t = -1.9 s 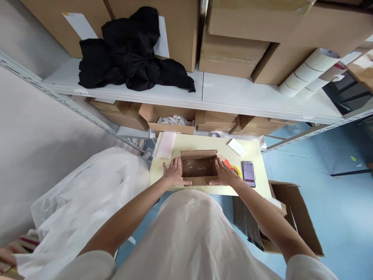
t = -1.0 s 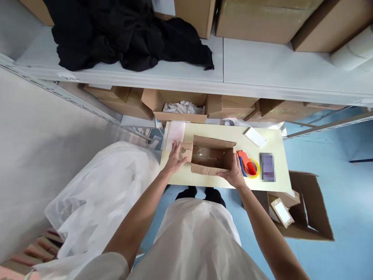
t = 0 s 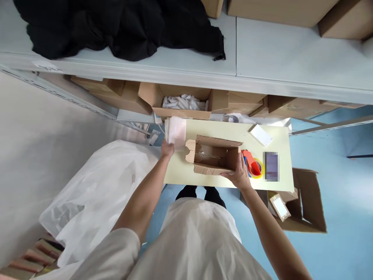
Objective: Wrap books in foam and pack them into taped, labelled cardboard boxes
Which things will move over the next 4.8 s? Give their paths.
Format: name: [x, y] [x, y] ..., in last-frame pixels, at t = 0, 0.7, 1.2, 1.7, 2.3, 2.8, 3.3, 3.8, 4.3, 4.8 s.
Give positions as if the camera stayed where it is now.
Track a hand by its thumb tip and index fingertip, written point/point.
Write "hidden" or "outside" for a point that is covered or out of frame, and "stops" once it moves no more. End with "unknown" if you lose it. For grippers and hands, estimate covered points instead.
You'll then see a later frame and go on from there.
small cardboard box with white label: [215, 156] [214, 163] [214, 157] [216, 159] [215, 161] [216, 157] [220, 161] [220, 161] [227, 164] [226, 163]
book wrapped in white foam: [176, 132] [218, 147] [214, 154] [213, 156] [213, 156] hidden hidden hidden hidden hidden
left hand: [171, 144]/[170, 140] [200, 148]/[205, 141] [206, 148]/[209, 143] [193, 162]/[180, 147] [199, 187]/[200, 154] [196, 165]/[200, 156] [202, 167]/[203, 158] [205, 164]/[195, 151] [222, 177]/[214, 157] [220, 178]/[213, 155]
right hand: [222, 173]/[240, 153] [222, 172]/[239, 153] [223, 173]/[242, 152] [235, 172]/[249, 155] [239, 173]/[236, 154] [235, 169]/[230, 161] [236, 165]/[239, 145] [239, 165]/[236, 152] [241, 163]/[238, 152] [254, 167]/[249, 159]

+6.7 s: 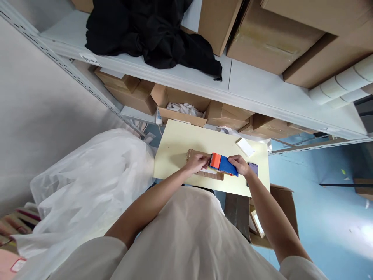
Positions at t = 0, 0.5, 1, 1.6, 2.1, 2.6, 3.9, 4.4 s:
small cardboard box with white label: [204, 166] [204, 166] [204, 166] [205, 166] [208, 163] [214, 163] [211, 164] [209, 165]
blue and orange tape dispenser: [224, 164] [226, 165] [221, 165] [221, 166] [245, 173] [237, 172] [241, 171] [245, 167]
left hand: [208, 158]/[209, 163] [186, 154]/[183, 158] [185, 156]/[185, 160] [193, 179]/[199, 150] [191, 171]/[200, 149] [214, 180]/[215, 155] [227, 179]/[228, 174] [226, 180]/[226, 175]
right hand: [228, 159]/[235, 167] [227, 160]/[235, 168] [220, 160]/[228, 168] [220, 161]/[228, 169] [245, 167]/[252, 175] [238, 167]/[243, 173] [232, 166]/[233, 168] [235, 164]/[234, 166]

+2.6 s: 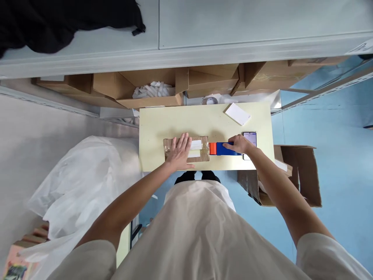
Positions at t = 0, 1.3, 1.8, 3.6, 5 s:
small cardboard box with white label: [187, 149] [185, 150] [184, 152] [184, 152] [180, 146]
blue and orange tape dispenser: [226, 149] [229, 147] [234, 141] [226, 147] [226, 147]
left hand: [195, 165]/[191, 138] [210, 161]/[213, 155] [209, 162]/[210, 156] [170, 166]/[165, 147] [164, 141]/[157, 134]
right hand: [222, 145]/[231, 149] [215, 145]/[218, 146] [219, 141]/[220, 143] [197, 170]/[206, 147] [201, 142]/[205, 139]

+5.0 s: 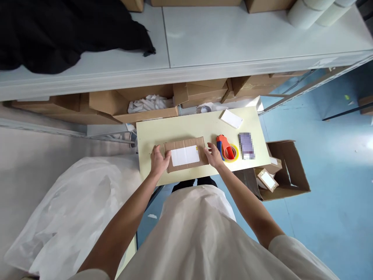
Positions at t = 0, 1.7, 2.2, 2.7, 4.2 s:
blue and orange tape dispenser: [227, 149] [227, 171] [226, 172] [225, 172] [232, 180]
left hand: [169, 152]/[161, 145] [220, 163]/[218, 161] [222, 158]/[219, 158] [216, 149]/[216, 155] [191, 158]/[184, 160]
right hand: [206, 148]/[208, 145] [224, 163]/[229, 174] unknown

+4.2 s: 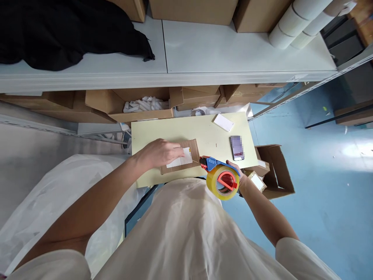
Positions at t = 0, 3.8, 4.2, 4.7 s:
blue and orange tape dispenser: [221, 177] [225, 166] [224, 176] [213, 192]
left hand: [183, 154]/[177, 157] [186, 118]/[184, 121] [203, 122]/[203, 130] [197, 135]/[202, 145]
right hand: [224, 158]/[215, 169] [231, 159]/[230, 163] [229, 171]/[226, 171] [217, 187]/[215, 187]

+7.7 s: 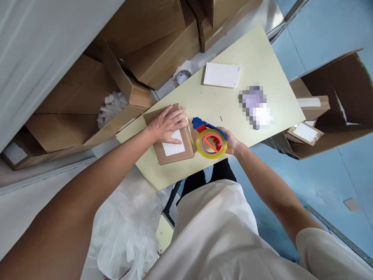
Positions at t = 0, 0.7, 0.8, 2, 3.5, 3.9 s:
small cardboard box with white label: [171, 135] [170, 136] [168, 135] [174, 135] [173, 139] [176, 140]
blue and orange tape dispenser: [210, 138] [207, 150] [208, 141] hidden [212, 137] [225, 157]
left hand: [182, 143]/[190, 127] [173, 129]/[163, 115] [171, 129]/[158, 115] [177, 139]/[163, 110] [172, 143]/[159, 121] [175, 146]/[161, 124]
right hand: [217, 128]/[209, 134] [216, 142]/[209, 147] [214, 133]/[208, 139] unknown

